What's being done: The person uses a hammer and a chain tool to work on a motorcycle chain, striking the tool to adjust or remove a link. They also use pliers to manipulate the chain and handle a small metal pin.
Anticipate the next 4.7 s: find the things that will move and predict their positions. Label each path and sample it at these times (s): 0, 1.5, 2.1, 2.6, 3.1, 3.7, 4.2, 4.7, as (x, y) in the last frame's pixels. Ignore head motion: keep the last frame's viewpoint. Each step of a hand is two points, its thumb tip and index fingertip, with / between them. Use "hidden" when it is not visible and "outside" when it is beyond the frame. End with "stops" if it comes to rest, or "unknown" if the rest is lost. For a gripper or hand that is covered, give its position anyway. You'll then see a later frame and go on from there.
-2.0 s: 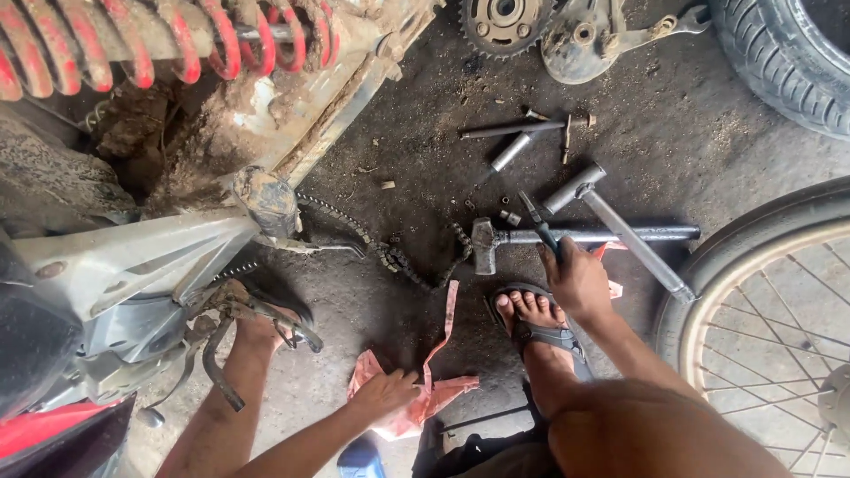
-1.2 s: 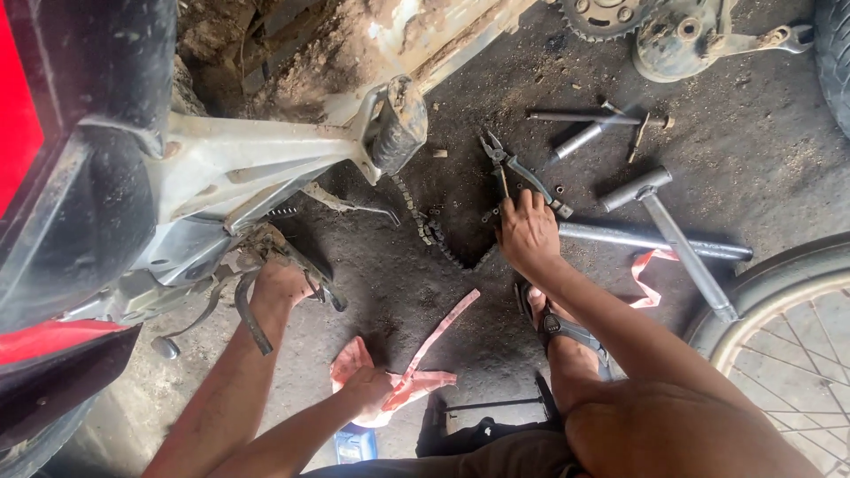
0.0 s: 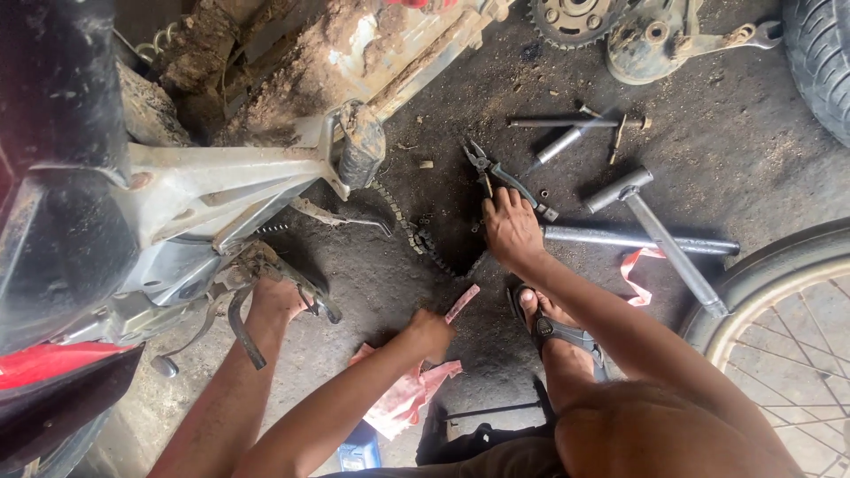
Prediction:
pliers with dark green handles: (491, 170) (491, 170) (491, 170) (491, 170) (491, 170) (491, 170) (498, 174) (607, 177)
motorcycle drive chain: (418, 240) (452, 221) (459, 237) (467, 234) (470, 229) (451, 220) stops
left hand: (439, 341)/(440, 340) (490, 251)/(488, 237) (508, 241)/(513, 236) (528, 232)/(532, 235) (523, 231)/(528, 235) (480, 219)/(487, 225) (476, 218)/(482, 224) (484, 223)/(495, 231)
right hand: (491, 232)/(490, 213) (500, 233)/(488, 209) (533, 225)/(529, 210) (548, 228)/(547, 212) (541, 229)/(543, 207) (545, 206)/(552, 199) (513, 206)/(527, 203) (601, 219)/(585, 210)

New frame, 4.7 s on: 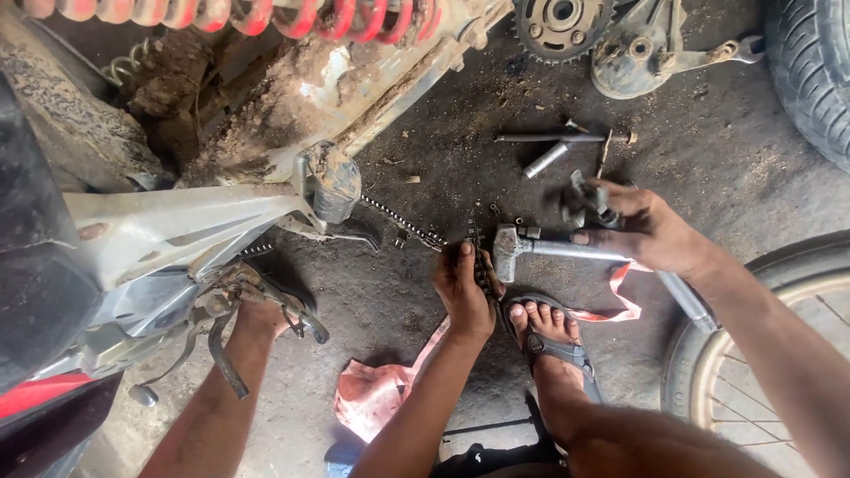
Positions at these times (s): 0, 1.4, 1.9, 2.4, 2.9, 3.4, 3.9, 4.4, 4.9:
pliers with dark green handles: (588, 203) (526, 233) (532, 233) (545, 254) (535, 239) (539, 251) (543, 257) (531, 258) (535, 263)
left hand: (467, 246)/(479, 253) (460, 242)/(469, 252) (468, 239)/(477, 249) (491, 248)/(497, 258) (479, 245)/(490, 257) (491, 246)/(501, 254) (500, 254)/(509, 267) (488, 250)/(505, 271) (495, 256)/(507, 277)
right hand: (583, 243)/(567, 235) (544, 245)/(543, 224) (561, 234)/(557, 224) (559, 276)/(554, 279) (548, 262)/(540, 244) (556, 268)/(547, 252) (555, 295)/(547, 288) (545, 282)/(543, 261) (545, 289)/(541, 282)

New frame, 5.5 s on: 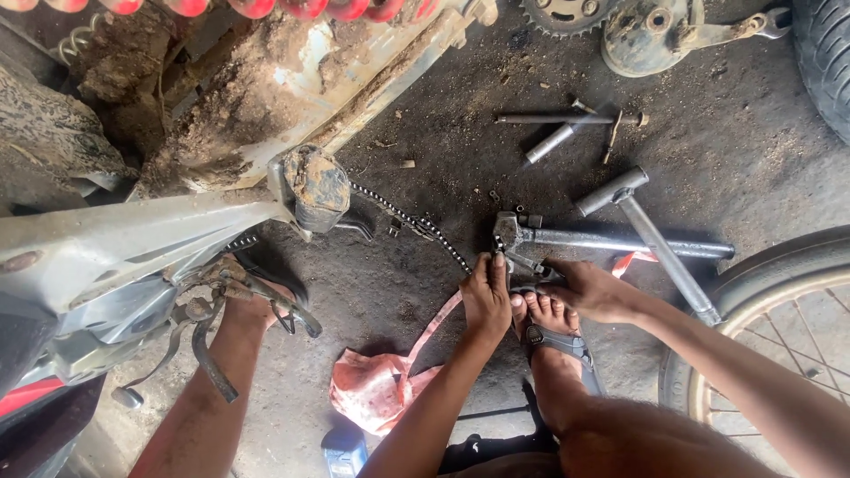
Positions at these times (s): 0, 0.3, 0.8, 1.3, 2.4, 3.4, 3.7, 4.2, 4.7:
pliers with dark green handles: (537, 271) (538, 248) (595, 196) (579, 197) (569, 203) (573, 205) (571, 204) (567, 195) (562, 191)
pink rag with long strip: (375, 388) (375, 388) (375, 388) (375, 388) (386, 401) (368, 387) stops
left hand: (499, 257)/(507, 273) (504, 245)/(504, 243) (524, 219)/(509, 212) (518, 230)/(510, 214) (373, 409)/(388, 383) (482, 271)/(476, 267) (507, 225)/(503, 217) (516, 227)/(506, 220) (517, 224)/(509, 223)
right hand: (540, 292)/(540, 274) (540, 277)/(536, 269) (594, 226)/(609, 226) (582, 225)/(597, 206) (580, 230)/(593, 196) (585, 205)/(608, 183) (605, 194)/(626, 178) (564, 227)/(593, 203) (568, 223)/(576, 200)

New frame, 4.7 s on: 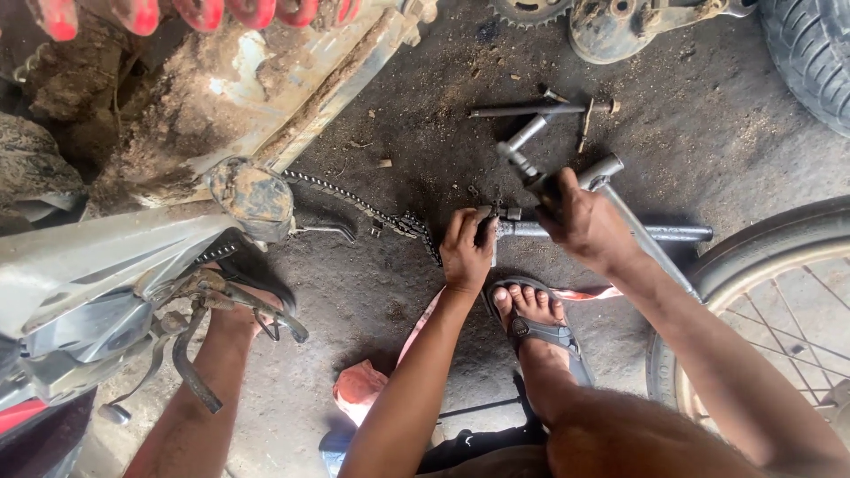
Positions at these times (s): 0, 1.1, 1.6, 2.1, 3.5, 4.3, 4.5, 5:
pliers with dark green handles: (537, 182) (517, 194) (530, 197) (533, 176) (604, 146) (533, 208) (531, 219) (541, 214)
motorcycle drive chain: (416, 228) (415, 226) (413, 226) (408, 232) (395, 241) (391, 243) (391, 247) (380, 264)
right hand: (544, 214)/(550, 191) (530, 220)/(530, 206) (541, 220)/(544, 201) (529, 208)/(547, 197) (579, 178)/(587, 174) (535, 220)/(545, 226) (533, 242)/(541, 238) (551, 237)/(557, 235)

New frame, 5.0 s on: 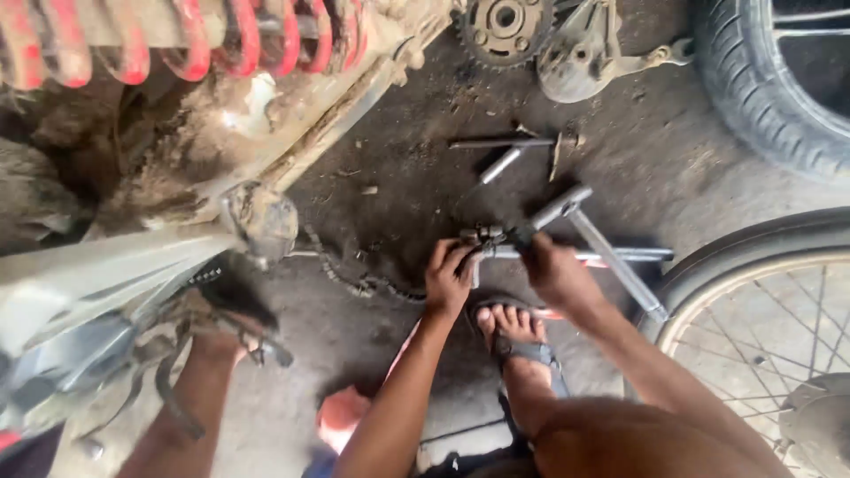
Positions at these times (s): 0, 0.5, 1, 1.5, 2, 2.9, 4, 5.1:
pliers with dark green handles: (518, 236) (520, 250) (510, 245) (490, 231) (524, 175) (508, 233) (520, 160) (499, 140)
motorcycle drive chain: (367, 287) (361, 305) (367, 286) (367, 285) (368, 282) (360, 281) (348, 307) (363, 318)
pink rag with long strip: (344, 416) (344, 416) (344, 416) (344, 416) (344, 416) (344, 416) (344, 416) (363, 477)
left hand: (477, 252)/(476, 244) (474, 252)/(471, 245) (467, 240)/(459, 243) (467, 242)/(464, 241) (465, 241)/(463, 243) (461, 243)/(463, 238) (423, 214)/(405, 212) (148, 382)/(187, 369)
right hand: (528, 257)/(533, 256) (518, 276)/(527, 282) (509, 275)/(522, 278) (495, 259)/(508, 263) (508, 207)/(521, 206) (506, 247)/(512, 251) (518, 205)/(540, 180) (618, 303)/(632, 288)

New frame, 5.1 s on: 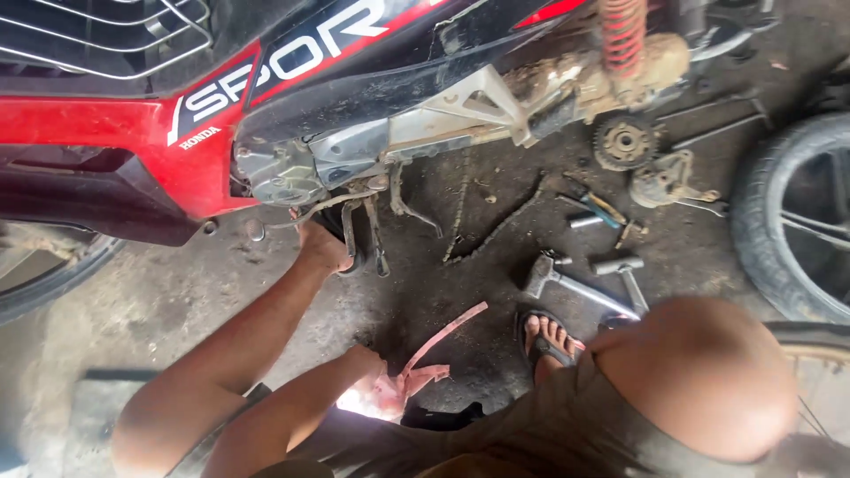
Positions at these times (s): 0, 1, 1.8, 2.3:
motorcycle drive chain: (481, 242) (481, 242) (465, 235) (477, 228)
pink rag with long strip: (385, 392) (404, 375) stops
left hand: (320, 206)/(342, 217) (420, 344)/(396, 333) (406, 199)/(392, 200) (409, 165)/(406, 174)
right hand: (647, 329)/(660, 323) (738, 248)/(747, 239) (466, 216)/(470, 209) (490, 191)/(486, 200)

